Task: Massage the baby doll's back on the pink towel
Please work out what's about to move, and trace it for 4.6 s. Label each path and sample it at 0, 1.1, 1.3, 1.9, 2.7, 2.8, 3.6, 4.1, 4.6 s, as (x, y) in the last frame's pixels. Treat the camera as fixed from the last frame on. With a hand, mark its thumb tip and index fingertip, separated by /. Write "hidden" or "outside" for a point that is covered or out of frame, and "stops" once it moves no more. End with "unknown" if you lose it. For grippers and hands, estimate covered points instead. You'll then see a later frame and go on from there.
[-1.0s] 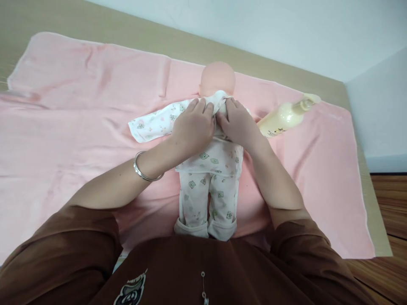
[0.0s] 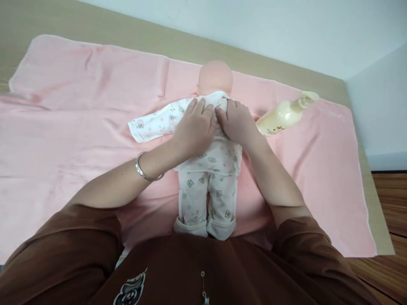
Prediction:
baby doll in white patterned pajamas: (211, 151) (209, 149) (209, 150) (208, 148) (206, 149) (206, 150) (208, 150) (237, 157) (237, 157)
left hand: (213, 118)/(214, 110) (209, 104)/(200, 107) (206, 105)/(200, 106) (202, 104)/(201, 104) (204, 104)/(202, 103) (204, 104)/(202, 103) (195, 99)/(197, 106) (219, 96)/(223, 94) (275, 58)/(301, 84)
right hand: (218, 109)/(224, 107) (213, 108)/(222, 109) (214, 109)/(224, 108) (228, 106)/(227, 97) (211, 124)/(210, 99) (213, 123)/(211, 96) (204, 134)/(205, 109) (265, 121)/(263, 76) (309, 55)/(307, 37)

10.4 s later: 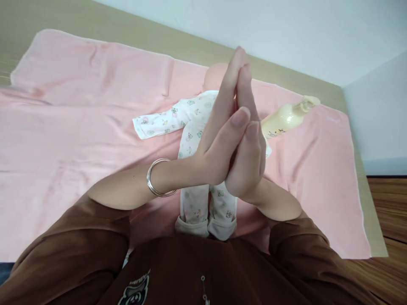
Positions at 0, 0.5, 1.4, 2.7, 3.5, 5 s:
baby doll in white patterned pajamas: (196, 142) (196, 142) (209, 147) (211, 147) stops
left hand: (237, 113)/(295, 16) (228, 100)/(234, 82) (215, 110)/(212, 97) (211, 108)/(213, 100) (208, 109)/(212, 100) (217, 119)/(220, 116)

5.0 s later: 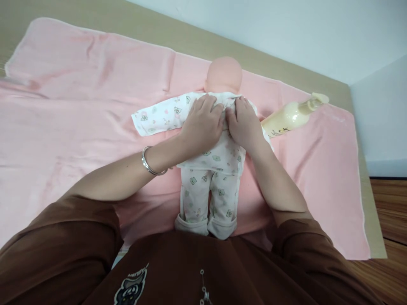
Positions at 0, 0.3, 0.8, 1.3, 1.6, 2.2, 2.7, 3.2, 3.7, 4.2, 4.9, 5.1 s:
left hand: (219, 117)/(222, 113) (215, 106)/(213, 103) (218, 115)/(221, 111) (219, 110)/(219, 105) (216, 113)/(220, 115) (220, 109)/(215, 98) (215, 109)/(211, 100) (217, 106)/(210, 101) (213, 104)/(212, 109) (216, 112)/(218, 111) stops
right hand: (229, 108)/(229, 104) (220, 122)/(225, 109) (226, 108)/(231, 102) (224, 112)/(228, 103) (223, 109)/(229, 98) (226, 109)/(227, 106) (224, 109)/(229, 104) (222, 108)/(230, 106) (221, 117)/(225, 103) (223, 110)/(231, 97) (223, 108)/(228, 102) (223, 113)/(228, 102)

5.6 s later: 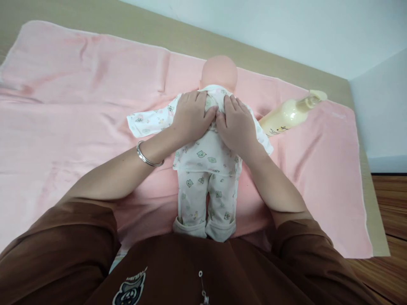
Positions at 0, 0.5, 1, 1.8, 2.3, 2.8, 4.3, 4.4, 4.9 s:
left hand: (215, 105)/(212, 99) (215, 105)/(209, 100) (215, 102)/(208, 102) (212, 105)/(209, 97) (213, 111)/(213, 103) (215, 118)/(214, 101) (214, 109)/(205, 105) (214, 109)/(205, 105) (213, 118)/(213, 106)
right hand: (220, 112)/(223, 97) (216, 103)/(222, 104) (215, 103)/(225, 105) (215, 117)/(223, 101) (218, 113)/(224, 98) (222, 107)/(225, 103) (220, 108)/(227, 109) stops

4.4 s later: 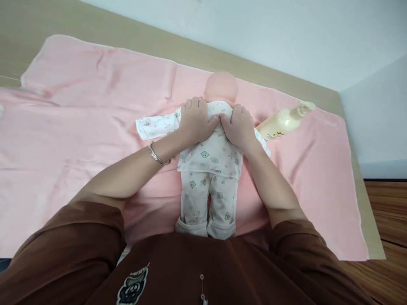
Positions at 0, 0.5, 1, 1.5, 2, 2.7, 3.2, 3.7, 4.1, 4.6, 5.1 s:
left hand: (216, 115)/(208, 111) (215, 123)/(216, 113) (211, 113)/(214, 115) (215, 118)/(216, 114) (212, 114)/(211, 111) (213, 112)/(209, 109) (216, 111)/(209, 112) (216, 110)/(208, 110) (214, 116)/(215, 118) (216, 119)/(216, 113) (215, 111)/(214, 108)
right hand: (222, 114)/(228, 116) (221, 113)/(227, 116) (217, 128)/(218, 111) (222, 113)/(231, 103) (220, 120)/(227, 106) (221, 117)/(223, 112) (220, 111)/(227, 115) (219, 109)/(228, 115) (221, 112)/(227, 115) (223, 119)/(227, 109) (219, 121)/(224, 109)

